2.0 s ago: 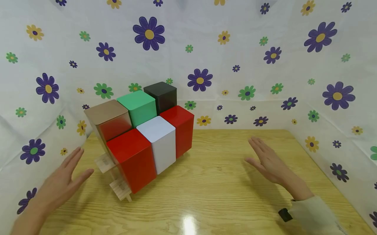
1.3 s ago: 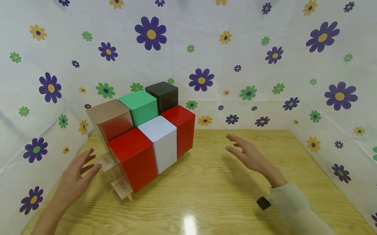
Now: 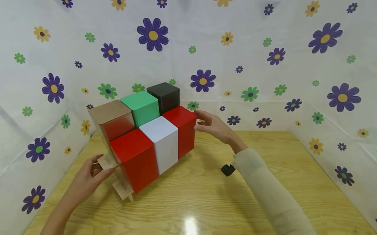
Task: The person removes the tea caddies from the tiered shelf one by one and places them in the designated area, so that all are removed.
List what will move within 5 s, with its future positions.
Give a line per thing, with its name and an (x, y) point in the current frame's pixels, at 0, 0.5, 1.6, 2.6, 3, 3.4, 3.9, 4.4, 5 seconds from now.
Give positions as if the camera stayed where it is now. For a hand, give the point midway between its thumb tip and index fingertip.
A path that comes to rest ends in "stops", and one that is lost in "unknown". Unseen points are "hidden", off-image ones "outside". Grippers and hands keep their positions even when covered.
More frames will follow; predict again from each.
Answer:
red tea caddy: (183, 129) (183, 129) (186, 132) (195, 135) (215, 132) (231, 131) (235, 132) (230, 132) (225, 129)
right hand: (195, 118) (188, 113) (188, 117) (199, 120) (221, 117) (237, 116) (241, 116) (237, 117) (232, 114)

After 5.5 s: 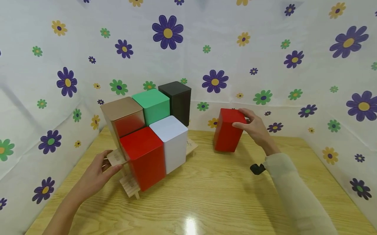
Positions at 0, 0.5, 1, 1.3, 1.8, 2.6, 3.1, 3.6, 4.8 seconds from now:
right hand: (236, 116) (231, 117) (232, 116) (234, 115) (235, 110) (205, 117) (189, 120) (180, 121) (181, 129)

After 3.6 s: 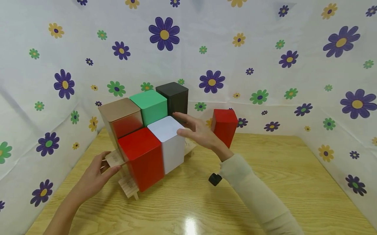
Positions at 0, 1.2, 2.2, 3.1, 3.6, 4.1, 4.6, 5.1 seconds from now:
white tea caddy: (170, 143) (173, 146) (188, 151) (226, 153) (244, 152) (256, 149) (259, 143) (258, 138)
right hand: (178, 121) (179, 130) (196, 135) (235, 139) (253, 137) (266, 134) (269, 128) (268, 124)

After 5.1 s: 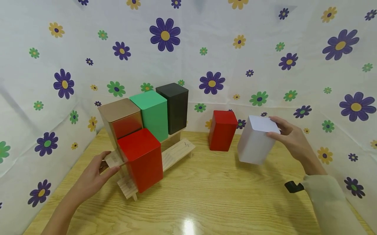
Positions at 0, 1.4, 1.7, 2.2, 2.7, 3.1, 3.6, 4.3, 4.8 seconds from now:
white tea caddy: (258, 139) (249, 129) stops
right hand: (267, 125) (256, 116) (254, 117) (252, 118) (253, 116) (263, 111) (253, 116) (222, 134) (202, 138)

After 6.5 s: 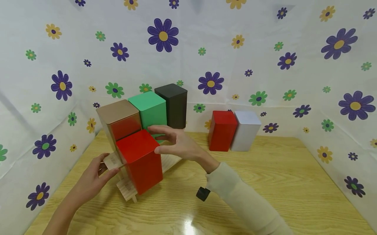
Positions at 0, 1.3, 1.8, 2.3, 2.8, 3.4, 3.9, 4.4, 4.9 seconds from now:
red tea caddy: (141, 161) (142, 166) (155, 170) (177, 166) (198, 160) (214, 156) (227, 156) (240, 153) (251, 151)
right hand: (153, 138) (154, 149) (166, 153) (188, 147) (208, 143) (225, 140) (239, 140) (252, 138) (263, 136)

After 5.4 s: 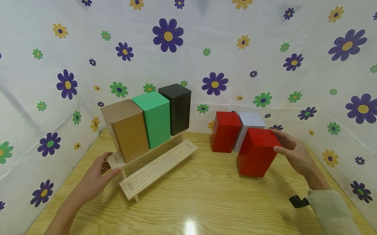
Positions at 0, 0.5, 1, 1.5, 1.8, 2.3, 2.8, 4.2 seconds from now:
right hand: (270, 138) (268, 137) (266, 135) (266, 134) (268, 132) (269, 122) (256, 116) (202, 98)

